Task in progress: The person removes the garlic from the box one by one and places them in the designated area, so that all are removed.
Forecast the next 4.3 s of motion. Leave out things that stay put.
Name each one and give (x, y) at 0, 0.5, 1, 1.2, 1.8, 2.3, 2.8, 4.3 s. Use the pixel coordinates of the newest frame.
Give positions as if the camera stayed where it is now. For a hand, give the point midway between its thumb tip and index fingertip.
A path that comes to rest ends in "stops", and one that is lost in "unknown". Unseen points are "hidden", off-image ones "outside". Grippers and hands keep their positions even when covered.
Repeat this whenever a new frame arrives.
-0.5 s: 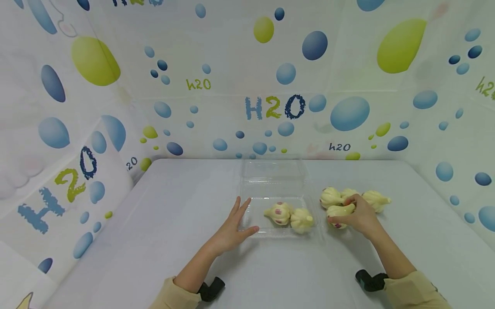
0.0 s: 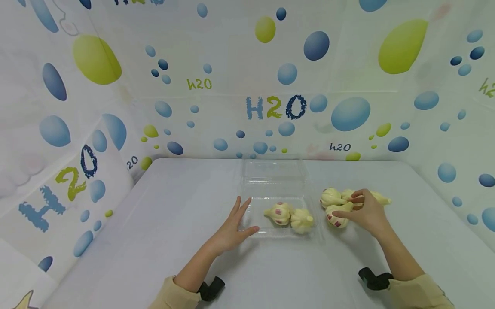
right hand: (336, 204) (344, 194) (340, 189) (336, 187) (320, 187) (303, 189) (290, 192) (267, 201)

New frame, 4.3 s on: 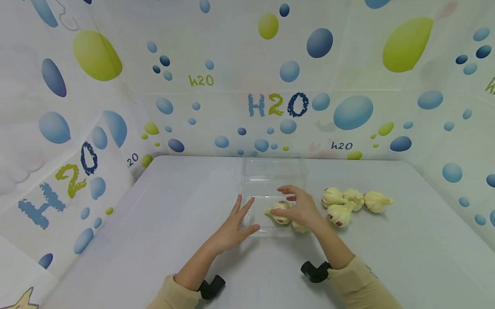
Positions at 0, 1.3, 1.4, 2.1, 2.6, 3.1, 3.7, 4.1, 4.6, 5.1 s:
garlic bulb: (281, 213) (278, 210) (278, 210) (277, 206) (281, 202) (284, 200) (292, 198) (301, 198) (314, 196) (327, 195)
right hand: (268, 200) (265, 210) (265, 211) (265, 205) (269, 200) (271, 197) (279, 195) (289, 194) (303, 192) (318, 190)

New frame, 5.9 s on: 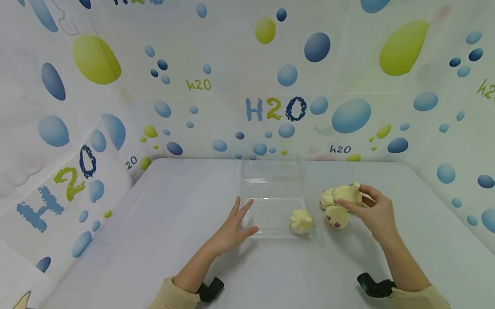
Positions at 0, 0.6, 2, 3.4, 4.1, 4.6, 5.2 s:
garlic bulb: (347, 197) (365, 202) (363, 216) (357, 219) stops
right hand: (342, 193) (360, 198) (359, 209) (352, 209) (361, 202) (368, 198) (363, 195)

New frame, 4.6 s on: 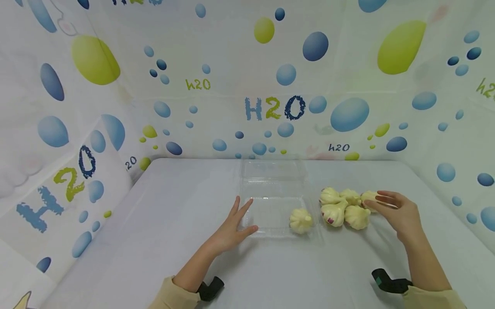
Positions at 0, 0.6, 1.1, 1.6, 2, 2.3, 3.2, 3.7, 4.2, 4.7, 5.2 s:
garlic bulb: (301, 221) (301, 221) (301, 221) (301, 221) (301, 221) (301, 221) (301, 221) (301, 221) (294, 220) (291, 220) (289, 216)
right hand: (367, 197) (362, 193) (344, 195) (329, 195) (319, 196) (312, 199) (294, 207) (285, 210) (279, 212) stops

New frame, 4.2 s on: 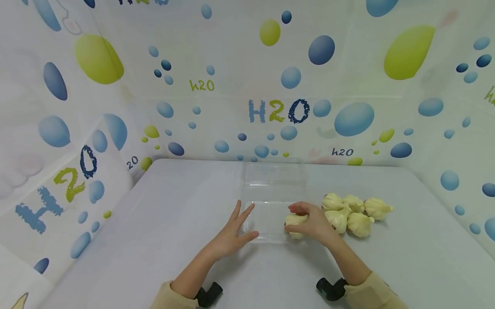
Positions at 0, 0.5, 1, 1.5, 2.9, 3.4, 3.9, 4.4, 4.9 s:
garlic bulb: (296, 226) (293, 225) (292, 221) (294, 217) (322, 213) (340, 210) (359, 209) (377, 209) (393, 211)
right hand: (281, 217) (279, 220) (278, 218) (281, 214) (309, 207) (327, 204) (347, 203) (364, 201) (381, 204)

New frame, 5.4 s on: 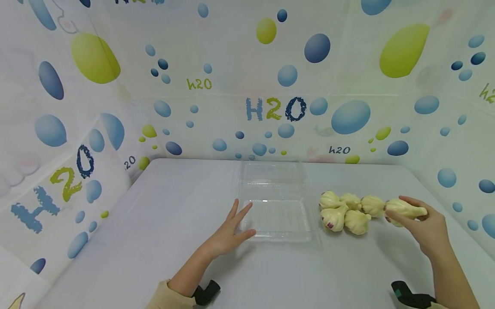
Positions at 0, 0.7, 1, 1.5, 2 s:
garlic bulb: (399, 211) (387, 223) (383, 226) (380, 225) (381, 229)
right hand: (386, 204) (377, 215) (372, 217) stops

